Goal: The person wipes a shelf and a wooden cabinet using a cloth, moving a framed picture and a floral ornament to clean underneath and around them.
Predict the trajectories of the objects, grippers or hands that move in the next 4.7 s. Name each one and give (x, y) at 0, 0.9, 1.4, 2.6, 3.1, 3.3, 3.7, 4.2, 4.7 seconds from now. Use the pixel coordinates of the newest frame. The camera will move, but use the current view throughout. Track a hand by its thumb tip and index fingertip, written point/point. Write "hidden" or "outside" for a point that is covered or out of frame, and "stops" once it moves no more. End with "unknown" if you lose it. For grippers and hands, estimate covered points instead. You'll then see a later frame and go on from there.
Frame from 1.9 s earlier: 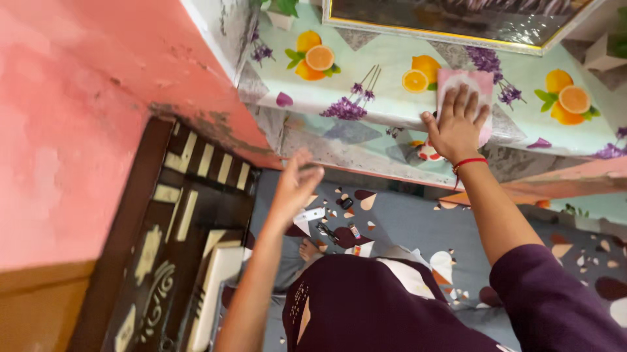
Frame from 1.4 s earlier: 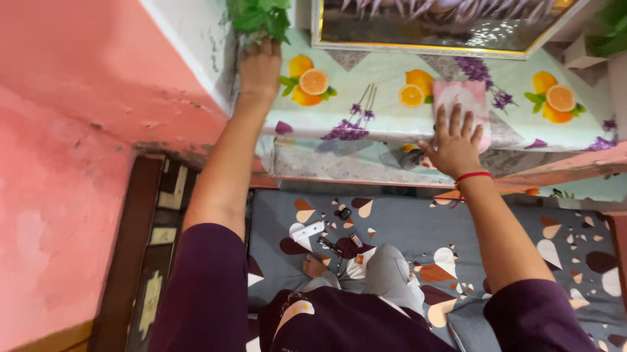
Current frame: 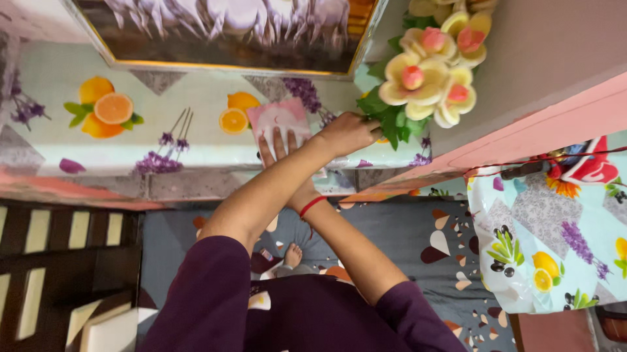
pink patterned cloth: (280, 127) (169, 120) (118, 121) (116, 133) (83, 119) (53, 117) (164, 123) (14, 142) (191, 131)
artificial flowers in white pot: (411, 94) (406, 127) stops
left hand: (369, 136)/(375, 132) (57, 168)/(57, 160) (5, 184)/(4, 161) (20, 197)/(32, 182) (19, 197)/(26, 181) (18, 199)/(25, 181) (11, 198)/(18, 187) stops
right hand: (258, 175)/(263, 137) (156, 166)/(165, 124) (115, 156)/(130, 123) (130, 142)/(138, 114) (64, 141)/(76, 107) (38, 143)/(41, 113) (152, 144)/(161, 124) (25, 170)/(15, 139) (176, 145)/(183, 128)

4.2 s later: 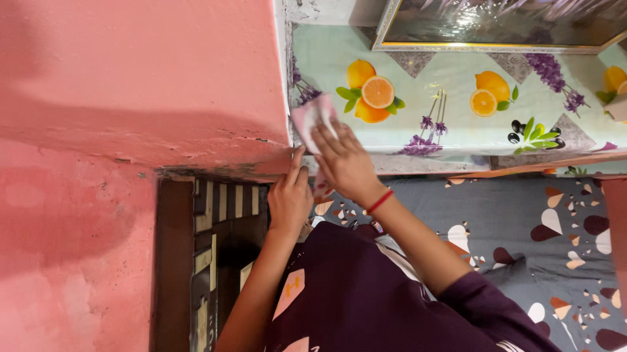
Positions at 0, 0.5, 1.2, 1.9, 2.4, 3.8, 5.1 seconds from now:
pink patterned cloth: (318, 132) (460, 117) (319, 100) (448, 102) (449, 101) (327, 137) (423, 112)
left hand: (301, 181)/(303, 171) (302, 180)/(303, 172) (302, 182)/(304, 179) (336, 162)/(327, 139) (363, 146)/(333, 106) (318, 176)/(312, 150) (324, 180)/(314, 149)
right hand: (324, 158)/(322, 129) (438, 131)/(443, 114) (312, 103)/(313, 74) (434, 109)/(440, 91) (439, 117)/(439, 102) (338, 143)/(307, 136) (427, 89)/(432, 56)

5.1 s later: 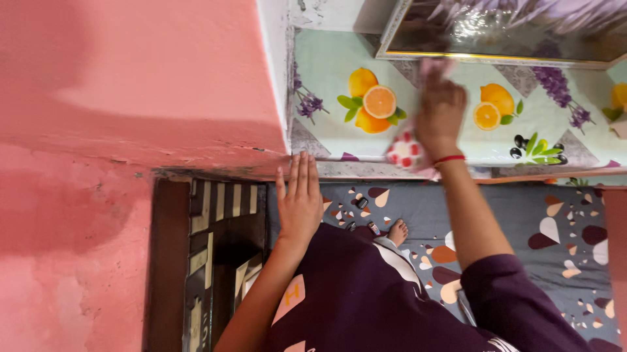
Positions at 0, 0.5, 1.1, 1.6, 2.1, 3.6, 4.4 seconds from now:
pink patterned cloth: (423, 122) (365, 128) (327, 84) (364, 107) (488, 119) (514, 115) (330, 74)
left hand: (320, 188)/(310, 157) (360, 144)/(327, 106) (361, 147)/(317, 106) (358, 143)/(318, 106) (352, 136)/(320, 106) (340, 134)/(328, 106) (340, 136)/(328, 108)
right hand: (428, 100)/(434, 66) (362, 136)/(361, 108) (316, 80)/(308, 51) (360, 99)/(351, 67) (487, 105)/(495, 72) (500, 110)/(511, 69) (338, 82)/(314, 51)

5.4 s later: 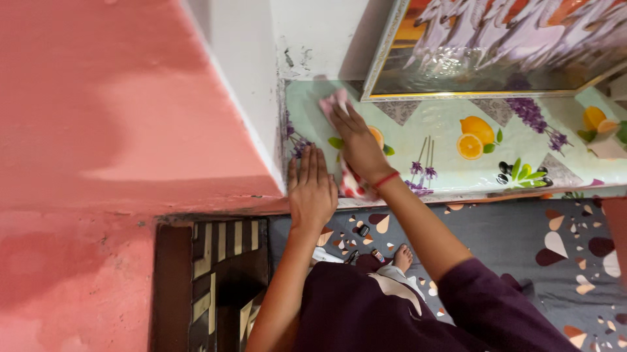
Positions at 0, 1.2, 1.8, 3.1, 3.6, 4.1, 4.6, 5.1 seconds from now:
pink patterned cloth: (345, 137) (487, 147) (389, 164) (429, 154) (507, 129) (415, 141) (524, 125) (469, 138)
framed picture of white horses: (495, 44) (495, 44) (502, 35) (522, 21) (491, 14) (504, 11) (490, 10) (495, 16)
left hand: (331, 177)/(318, 152) (343, 157)/(331, 129) (395, 51)/(394, 48) (419, 20)/(416, 21) (385, 33)/(381, 35) (393, 32)/(389, 33) (383, 40)/(378, 44) (387, 36)/(380, 40)
right hand: (349, 137)/(333, 105) (482, 150)/(483, 119) (396, 162)/(380, 135) (427, 131)/(427, 99) (504, 129)/(500, 104) (418, 130)/(412, 96) (522, 116)/(533, 84) (468, 127)/(466, 95)

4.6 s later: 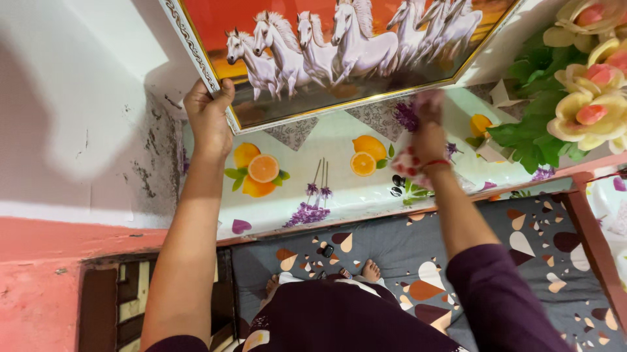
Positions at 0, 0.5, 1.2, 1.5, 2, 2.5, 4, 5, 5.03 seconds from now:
pink patterned cloth: (419, 137) (368, 154) (332, 178) (324, 180) (382, 159) (377, 160) (431, 168) (285, 197) (281, 195)
framed picture of white horses: (338, 44) (347, 47) (355, 51) (354, 53) (358, 54) (351, 62) stops
left hand: (232, 81)/(227, 85) (238, 77)/(231, 81) (247, 83)/(242, 82) (255, 85)/(250, 81) (257, 86)/(254, 83) (257, 167)/(238, 142) (258, 186)/(249, 161) stops
right hand: (417, 129)/(417, 100) (367, 145)/(357, 116) (336, 173)/(319, 145) (323, 183)/(304, 157) (381, 163)/(374, 133) (374, 162)/(370, 125) (422, 161)/(425, 132) (287, 189)/(275, 169) (282, 192)/(268, 172)

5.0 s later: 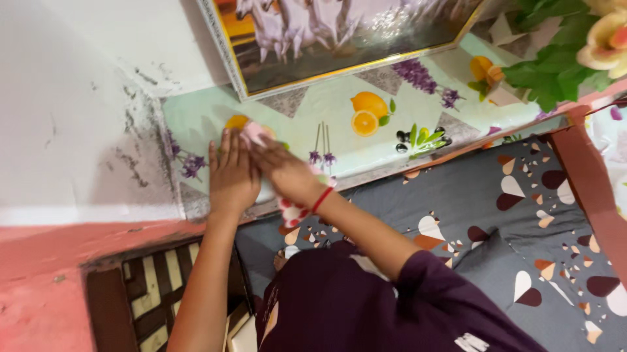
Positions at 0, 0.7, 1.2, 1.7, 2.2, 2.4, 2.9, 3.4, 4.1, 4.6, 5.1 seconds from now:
pink patterned cloth: (279, 168) (334, 142) (406, 109) (328, 148) (427, 121) (438, 116) (439, 106) (440, 110) (442, 114) (438, 122) (284, 167)
artificial flowers in white pot: (570, 65) (570, 65) (570, 65) (570, 65) (570, 65) (570, 65) (573, 64) (499, 59) (151, 84) (150, 78) (154, 78)
left hand: (254, 164)/(240, 137) (255, 163)/(244, 137) (255, 164)/(246, 137) (254, 165)/(247, 139) (255, 167)/(251, 138) (272, 159)/(277, 126) (530, 119)/(506, 62) (488, 106)/(456, 80) (215, 121)/(164, 105) (215, 114)/(162, 97) (213, 116)/(171, 108)
right hand: (279, 165)/(262, 145) (335, 143)/(321, 113) (403, 108)/(395, 72) (326, 162)/(315, 115) (423, 125)/(420, 89) (445, 120)/(439, 87) (435, 120)/(438, 90) (435, 122)/(439, 96) (445, 115)/(438, 90) (434, 119)/(427, 89) (294, 164)/(266, 147)

